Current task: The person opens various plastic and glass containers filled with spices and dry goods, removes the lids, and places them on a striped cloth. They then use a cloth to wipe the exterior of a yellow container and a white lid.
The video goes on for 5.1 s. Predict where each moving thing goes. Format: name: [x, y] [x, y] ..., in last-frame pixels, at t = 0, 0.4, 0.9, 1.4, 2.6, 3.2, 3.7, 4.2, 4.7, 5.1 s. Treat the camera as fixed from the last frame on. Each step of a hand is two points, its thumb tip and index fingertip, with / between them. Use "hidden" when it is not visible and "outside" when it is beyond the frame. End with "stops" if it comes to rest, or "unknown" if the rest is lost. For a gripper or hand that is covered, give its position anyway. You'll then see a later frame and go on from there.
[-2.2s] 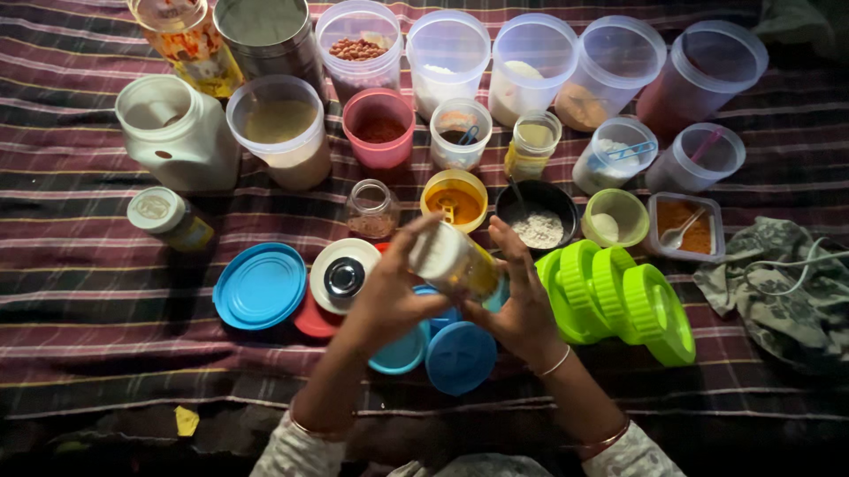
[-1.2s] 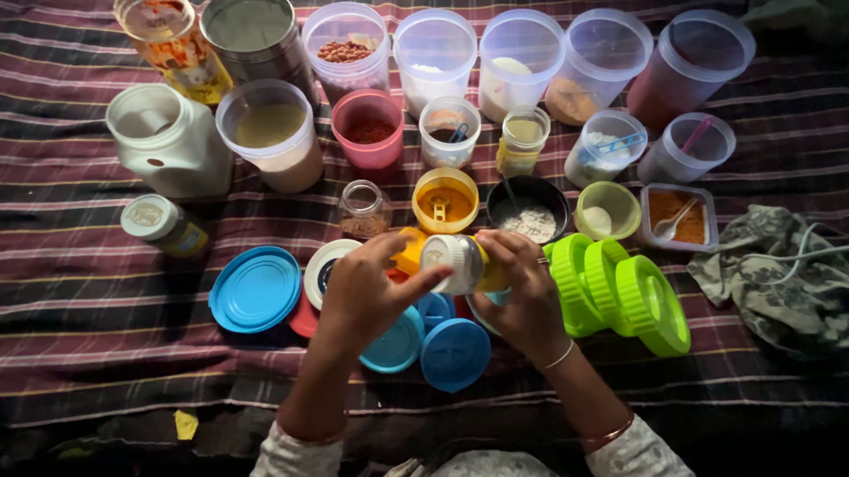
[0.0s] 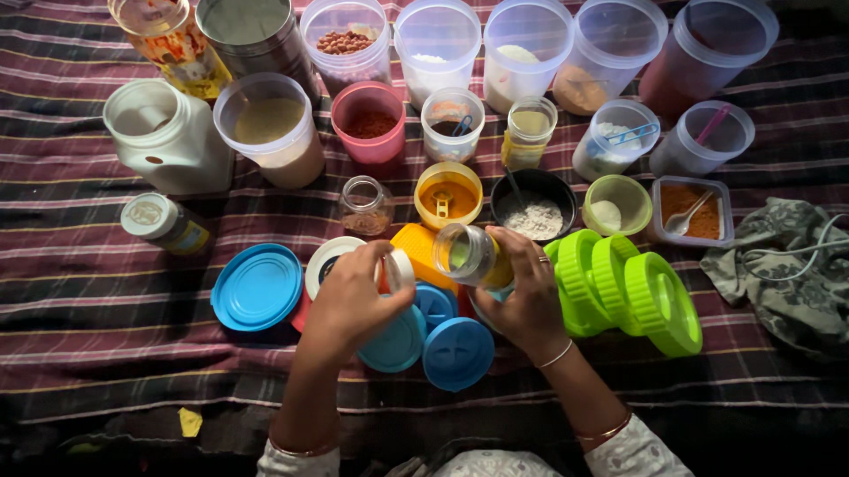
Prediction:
small glass jar with yellow label: [475, 257] [462, 264] [290, 202] [280, 201] stops
small glass jar with yellow label: [171, 228] [171, 228] [171, 228] [171, 228] [422, 280] [428, 293] [423, 296] [424, 292] [441, 280] [433, 290]
small white jar cap: [147, 215] [147, 215] [147, 215] [147, 215] [399, 280] [400, 302] [389, 309] [378, 300] [262, 292] [252, 287]
left hand: [410, 287]/[388, 247] [457, 305]/[437, 228] [307, 214]/[266, 164] [294, 202]/[241, 168] [452, 311]/[396, 239] [428, 321]/[382, 264] [418, 341]/[384, 263] [400, 313]/[376, 277] [287, 302]/[268, 268] [410, 324]/[362, 262]
right hand: [477, 283]/[492, 230] [447, 301]/[481, 236] [450, 294]/[480, 229] [454, 295]/[482, 229] [437, 317]/[466, 237] [424, 324]/[428, 263] [414, 327]/[421, 265] [430, 310]/[431, 257] [439, 305]/[453, 246] [430, 313]/[448, 251]

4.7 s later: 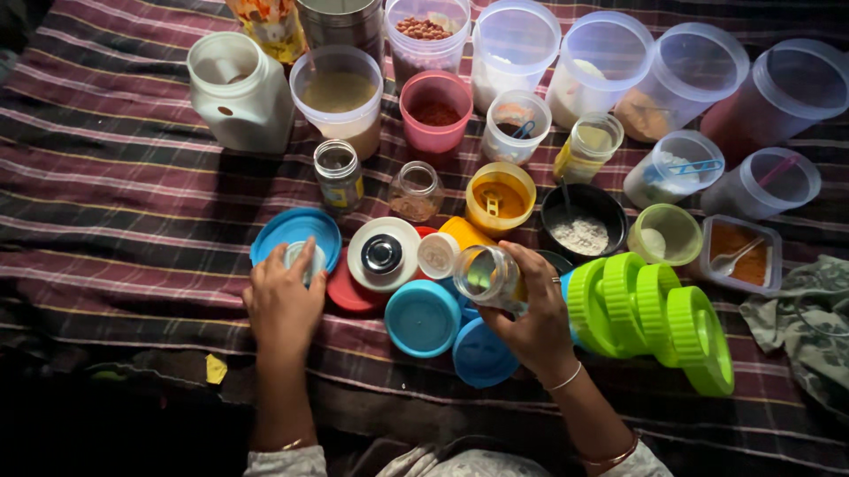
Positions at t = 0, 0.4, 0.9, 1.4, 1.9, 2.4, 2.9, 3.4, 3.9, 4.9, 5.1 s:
small glass jar with yellow label: [491, 277] [483, 285] [353, 236] [229, 168] [236, 179] stops
grey patterned cloth: [807, 329] [807, 329] [807, 329] [807, 329] [807, 329] [807, 329] [807, 329] [807, 329] [807, 329] outside [667, 319]
round blue lid: [484, 355] [484, 355] [484, 355] [484, 355] [484, 355] [501, 342] [486, 328] [516, 340] [588, 347] stops
round teal lid: [423, 318] [423, 318] [423, 318] [423, 318] [423, 318] [421, 323] [400, 315] [418, 318] [449, 318] stops
ribbed lime green lid: [700, 341] [700, 341] [700, 341] [700, 341] [700, 341] [700, 341] [700, 341] [781, 341] [731, 342] [758, 342] [758, 342]
left hand: [324, 274]/[312, 238] [451, 315]/[418, 246] [392, 253]/[332, 206] [252, 171]/[181, 139] [323, 250]/[254, 221] [516, 354]/[522, 320] [474, 314]/[481, 285] [478, 323]/[469, 294] [475, 320]/[475, 301] [499, 340]/[496, 323] [502, 354]/[490, 329]
right hand: [479, 302]/[507, 245] [471, 308]/[503, 250] [448, 327]/[477, 264] [453, 325]/[475, 267] [483, 351]/[507, 301] [514, 377]/[528, 330] [540, 383]/[556, 362] [783, 359]/[798, 349] [782, 353]/[778, 331] outside [690, 322]/[657, 293]

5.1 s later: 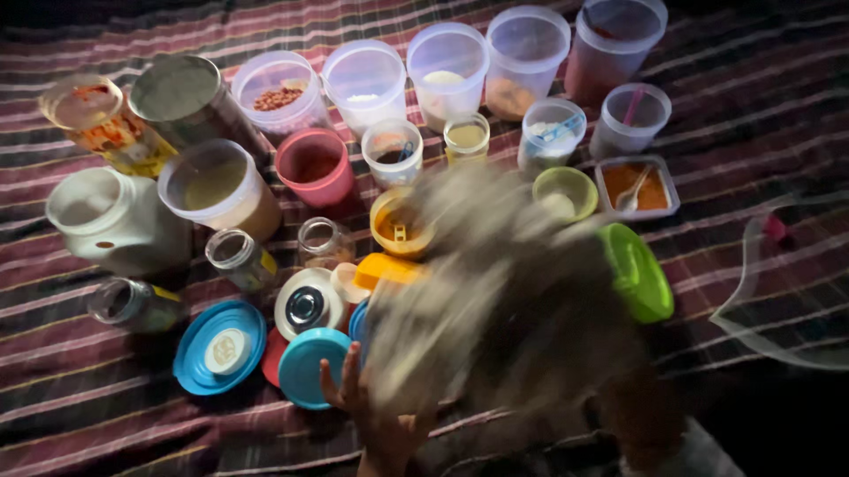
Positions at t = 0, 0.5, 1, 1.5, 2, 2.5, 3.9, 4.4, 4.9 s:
grey patterned cloth: [497, 291] [379, 378] [271, 415] [226, 441] [344, 354] [339, 368] [325, 363] [337, 348] [353, 348]
square yellow plastic container: [382, 272] [382, 272] [382, 272] [382, 272] [382, 272] [381, 281] [449, 269] [435, 264] [457, 274]
left hand: [423, 375]/[400, 356] [348, 373]/[319, 358] [338, 371]/[312, 354] [340, 362]/[316, 345] [387, 330]/[380, 292] [338, 331]/[316, 315] [306, 345]/[289, 330] [457, 352]/[433, 302] [478, 337]/[477, 307]
right hand: [560, 282]/[530, 266] [451, 350]/[425, 324] [443, 369]/[427, 353] [424, 336]/[423, 314] [401, 359]/[410, 291] [400, 327]/[398, 283] [501, 264]/[454, 261] [476, 269]/[435, 269] [484, 250]/[420, 248]

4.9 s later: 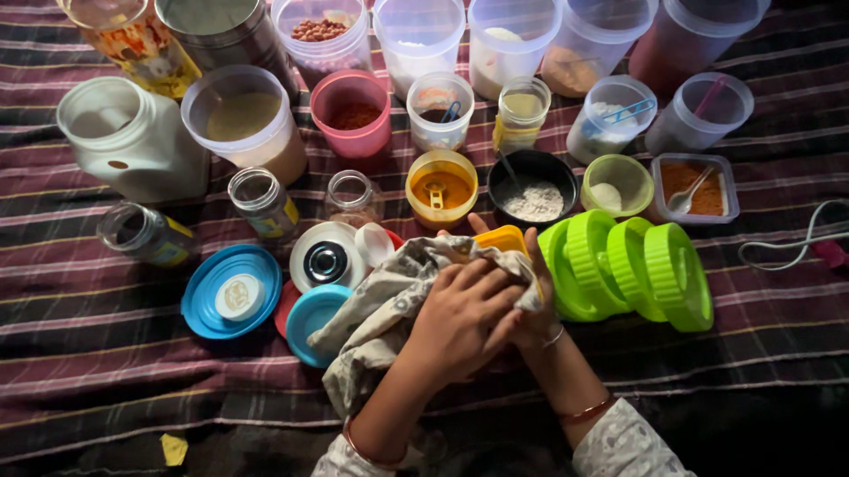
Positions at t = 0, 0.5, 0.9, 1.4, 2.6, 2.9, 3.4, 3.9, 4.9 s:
grey patterned cloth: [385, 311] [378, 318] [369, 321] [371, 320] [366, 327] [365, 326] [386, 318] [384, 318] [372, 318]
square yellow plastic container: [496, 249] [506, 277] [495, 281] [502, 280] [496, 279] [496, 278] [503, 264] [502, 262] [494, 280]
left hand: [518, 318]/[521, 288] [508, 278]/[495, 262] [475, 256]/[461, 265] [494, 275]/[501, 246] [478, 268]/[468, 256] [475, 278]/[454, 252] [525, 319]/[517, 279] [510, 325]/[523, 290] [465, 318]/[463, 312]
right hand: [534, 228]/[464, 217] [526, 231]/[468, 217] [536, 235]/[476, 218] [527, 236]/[478, 230] [534, 234]/[474, 219] [538, 234]/[480, 216] [540, 235]/[481, 218] [531, 230]/[475, 217] [540, 234]/[482, 228]

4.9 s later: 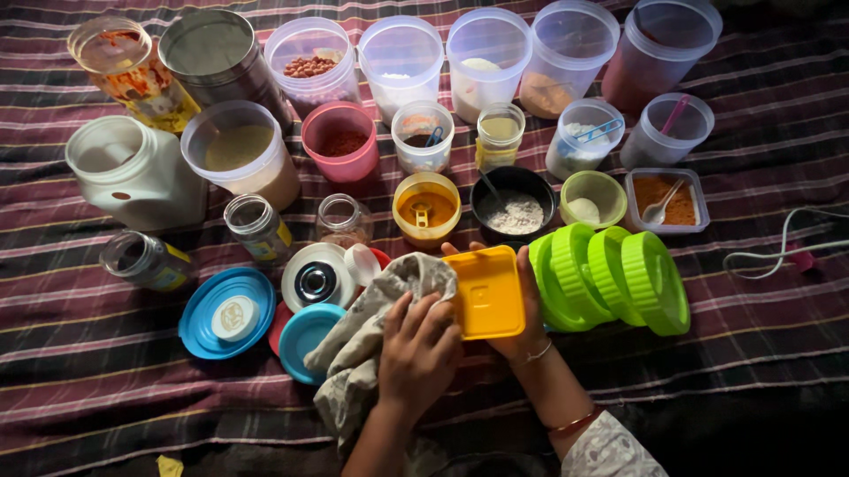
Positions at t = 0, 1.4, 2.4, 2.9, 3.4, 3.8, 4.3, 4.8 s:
grey patterned cloth: [365, 334] [383, 311] hidden hidden [430, 275] [409, 301] [382, 331] [395, 333]
square yellow plastic container: [483, 293] [438, 271] hidden hidden [460, 255] [473, 266] [485, 290] [479, 256]
left hand: [457, 332]/[454, 326] [500, 306]/[489, 279] unknown
right hand: [527, 247]/[471, 243] [413, 289]/[424, 310] unknown

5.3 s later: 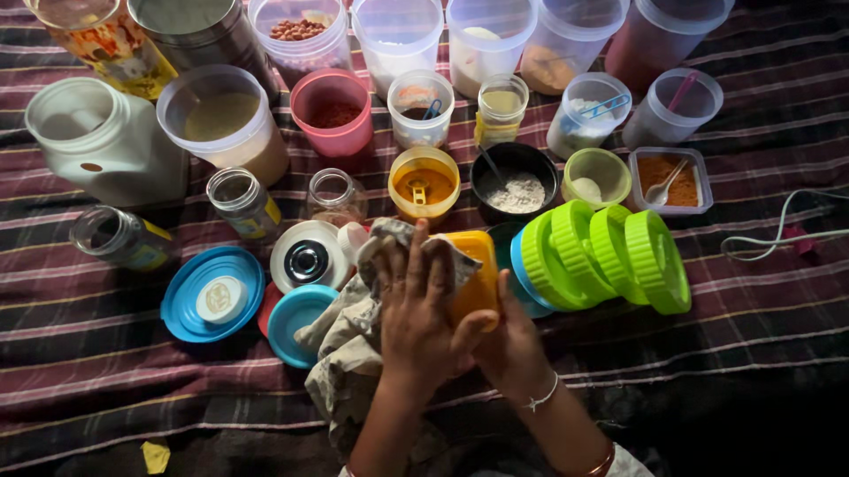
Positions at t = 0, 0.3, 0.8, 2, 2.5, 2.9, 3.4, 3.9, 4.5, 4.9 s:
grey patterned cloth: [358, 325] [383, 322] [359, 323] [352, 333] [338, 351] [333, 343] [341, 343] [341, 348] [345, 348] [350, 347]
square yellow plastic container: [470, 274] [470, 243] [483, 279] [476, 284] [459, 318] [470, 312] [472, 301] [488, 294] [515, 317] [499, 296]
left hand: [495, 317]/[439, 241] [544, 359]/[505, 284] [515, 336]/[463, 255] [438, 304]/[402, 257] [399, 293]/[412, 291] [436, 294]/[427, 254] [406, 289]/[405, 253] [433, 299]/[428, 265] [482, 336]/[486, 283] [439, 300]/[439, 268]
right hand: [510, 277]/[464, 271] [523, 331]/[498, 273] [523, 279]/[477, 267] [527, 269]/[480, 261] [508, 280]/[473, 283] [497, 296]/[464, 297] [521, 304]/[483, 295] [501, 320]/[491, 278] [485, 332]/[480, 313] [495, 334]/[499, 304]

